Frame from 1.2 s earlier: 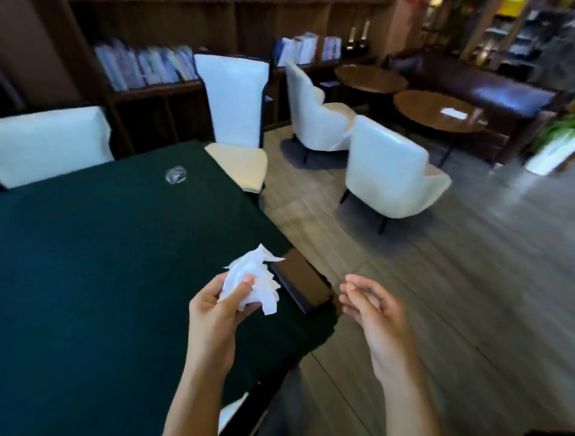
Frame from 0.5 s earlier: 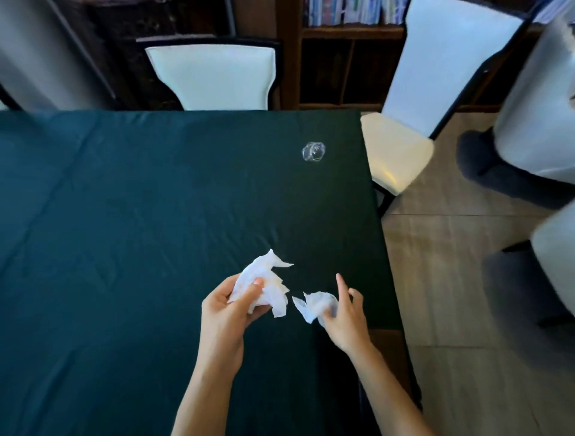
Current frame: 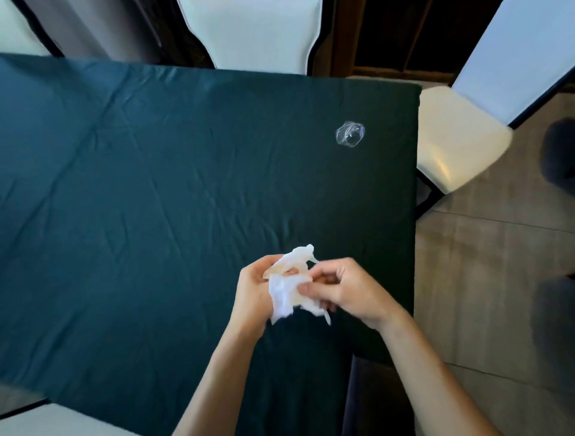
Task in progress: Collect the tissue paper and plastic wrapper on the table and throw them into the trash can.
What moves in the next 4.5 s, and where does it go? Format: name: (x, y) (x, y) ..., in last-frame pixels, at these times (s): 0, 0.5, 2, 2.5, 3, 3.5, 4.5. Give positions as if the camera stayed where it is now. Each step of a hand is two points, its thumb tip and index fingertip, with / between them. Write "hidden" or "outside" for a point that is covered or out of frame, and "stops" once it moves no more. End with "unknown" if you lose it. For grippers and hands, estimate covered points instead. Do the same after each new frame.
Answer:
large crumpled white tissue: (293, 263) (296, 205) outside outside outside outside outside
small crumpled white tissue: (289, 296) (304, 213) hidden hidden hidden hidden hidden
clear plastic wrapper: (350, 134) (350, 134) outside outside outside outside outside
left hand: (301, 275)/(300, 267) (301, 217)/(298, 202) outside/(10, 258) outside outside outside outside
right hand: (301, 290)/(302, 294) (312, 193)/(314, 201) outside outside outside outside outside

